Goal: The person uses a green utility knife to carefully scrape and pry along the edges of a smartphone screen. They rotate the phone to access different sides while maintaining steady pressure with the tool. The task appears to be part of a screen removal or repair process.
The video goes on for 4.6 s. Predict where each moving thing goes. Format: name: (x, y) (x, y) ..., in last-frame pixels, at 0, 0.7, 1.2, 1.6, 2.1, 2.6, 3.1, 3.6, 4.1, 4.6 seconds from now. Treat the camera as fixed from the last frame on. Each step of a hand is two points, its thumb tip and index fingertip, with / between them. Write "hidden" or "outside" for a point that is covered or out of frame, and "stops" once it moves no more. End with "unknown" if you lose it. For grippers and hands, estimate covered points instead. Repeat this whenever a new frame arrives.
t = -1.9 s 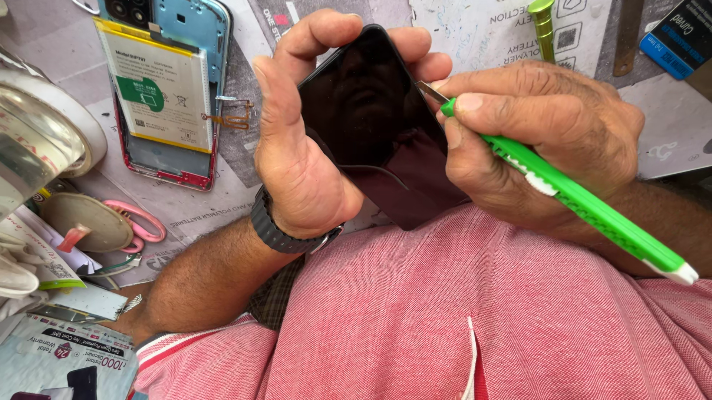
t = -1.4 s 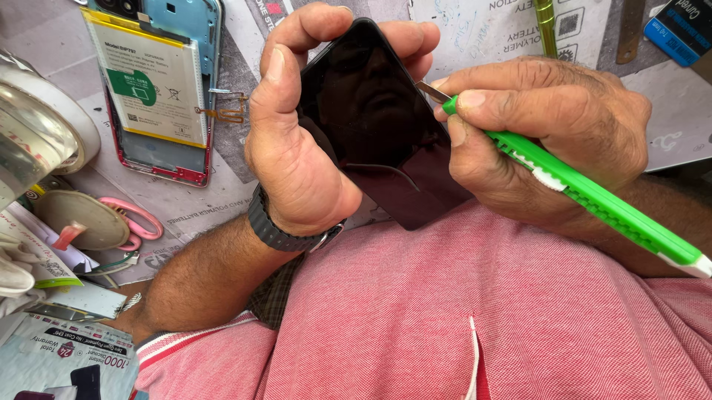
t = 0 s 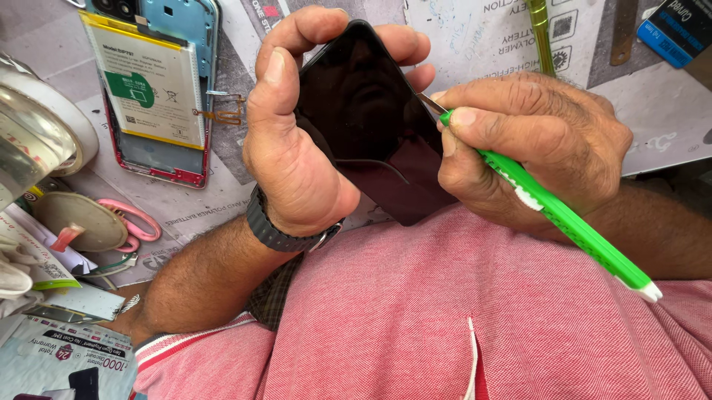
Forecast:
black smartphone screen: (379, 122) (383, 133) (380, 121) (387, 127) (390, 133) (393, 125) (395, 122) (399, 123) (387, 115) (385, 114)
green utility knife: (541, 198) (541, 185) (572, 198) (582, 177) (570, 178) (563, 181) (563, 176) (563, 177) (556, 177) (542, 165)
left hand: (271, 61)/(331, 59) (285, 74)/(348, 63) (291, 76)/(348, 37) (326, 79)/(343, 65) (332, 64)/(335, 36) (334, 62)/(334, 31) (331, 57)/(330, 27) (340, 61)/(332, 27) (332, 43)/(338, 30) (328, 36)/(325, 31)
right hand: (439, 109)/(466, 117) (425, 104)/(458, 94) (451, 127)/(484, 115) (456, 111)/(488, 98) (451, 122)/(475, 109) (452, 118)/(479, 110) (454, 106)/(479, 104) (454, 117)/(485, 107) (450, 117)/(485, 109) (449, 100)/(475, 104)

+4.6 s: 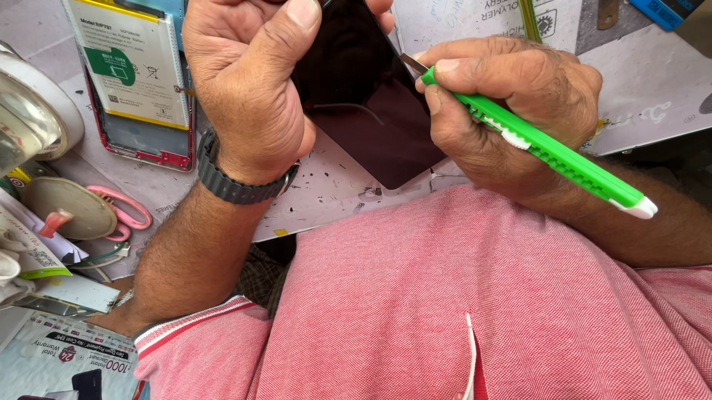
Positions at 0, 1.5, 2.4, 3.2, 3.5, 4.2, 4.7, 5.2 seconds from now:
green utility knife: (530, 138) (522, 159) (532, 170) (539, 173) (542, 170) (536, 173) stops
left hand: (304, 3)/outside (316, 5)/(312, 12) (314, 0)/(275, 20) (308, 5)/(276, 32) outside/(274, 37) outside/(298, 10) outside/(277, 24) outside/(278, 25)
right hand: (434, 73)/(459, 74) (435, 88)/(453, 88) (445, 104)/(465, 102) (452, 103)/(468, 105) (449, 107)/(471, 99) (449, 101)/(469, 98) (452, 101)/(469, 104) (457, 100)/(470, 104)

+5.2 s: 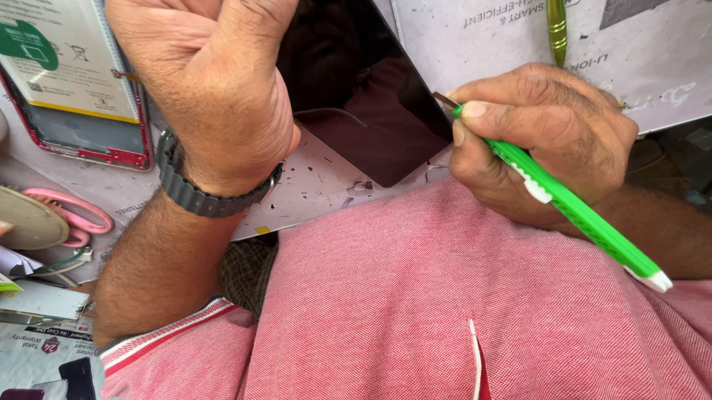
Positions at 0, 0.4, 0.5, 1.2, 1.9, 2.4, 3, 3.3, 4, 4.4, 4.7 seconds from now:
black smartphone screen: (363, 76) (365, 72) (364, 74) (362, 76) (354, 78) (352, 84) (351, 89) (352, 95) (342, 107) (361, 91) (360, 89)
green utility knife: (553, 191) (555, 190) (550, 188) (548, 185) (542, 183) (543, 180) (545, 177) (541, 174) (629, 171) (598, 178) (580, 172)
left hand: outside/(240, 3) outside/(252, 24) outside/(246, 20) outside/(255, 5) outside outside outside outside outside/(313, 9) outside/(320, 11) outside
right hand: (460, 95)/(478, 105) (458, 97)/(480, 105) (462, 93)/(475, 98) (448, 95)/(473, 103) (435, 88)/(465, 92) (433, 82)/(461, 85) (431, 74)/(458, 79) (420, 68)/(449, 71) (495, 114)/(541, 71) (458, 107)/(499, 96) (447, 101)/(486, 98)

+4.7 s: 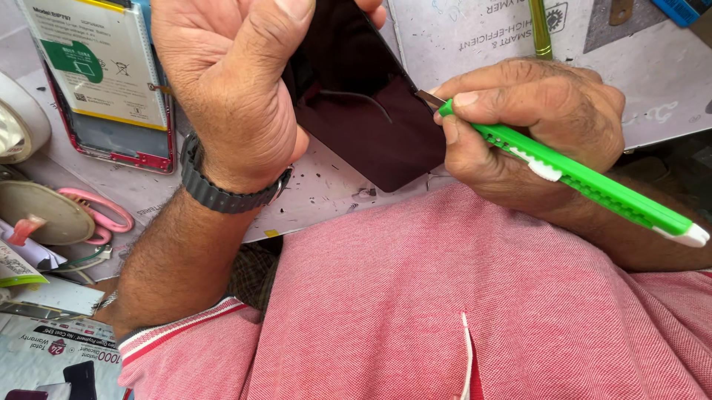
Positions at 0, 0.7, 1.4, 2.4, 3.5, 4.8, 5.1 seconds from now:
green utility knife: (562, 168) (561, 169) (562, 172) (563, 173) (540, 183) (525, 181) (526, 177)
left hand: outside/(332, 12) outside outside outside outside/(310, 19) outside outside
right hand: (443, 106)/(475, 100) (444, 98)/(475, 95) (449, 104)/(476, 100) (446, 110)/(479, 103) (436, 107)/(468, 105) (418, 91)/(453, 88) (412, 90)/(450, 85)

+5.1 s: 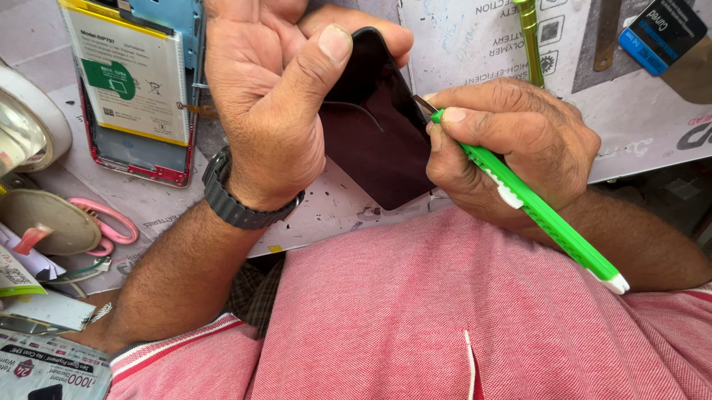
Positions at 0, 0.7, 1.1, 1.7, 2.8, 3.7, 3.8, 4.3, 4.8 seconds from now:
green utility knife: (523, 194) (518, 188) (513, 186) (515, 180) (520, 180) (538, 183) (540, 185) (532, 189) (526, 192)
left hand: (337, 29)/outside (337, 26)/outside (337, 31)/outside (344, 34)/outside (344, 32)/outside (341, 33)/(349, 53) (344, 29)/(341, 60) (340, 33)/(307, 49) (333, 33)/(300, 55)
right hand: (425, 118)/(461, 116) (422, 105)/(456, 104) (417, 112)/(450, 105) (417, 100)/(450, 94) (420, 105)/(454, 98) (440, 123)/(473, 113) (441, 125)/(479, 114) (440, 124)/(469, 118) (441, 123)/(465, 125)

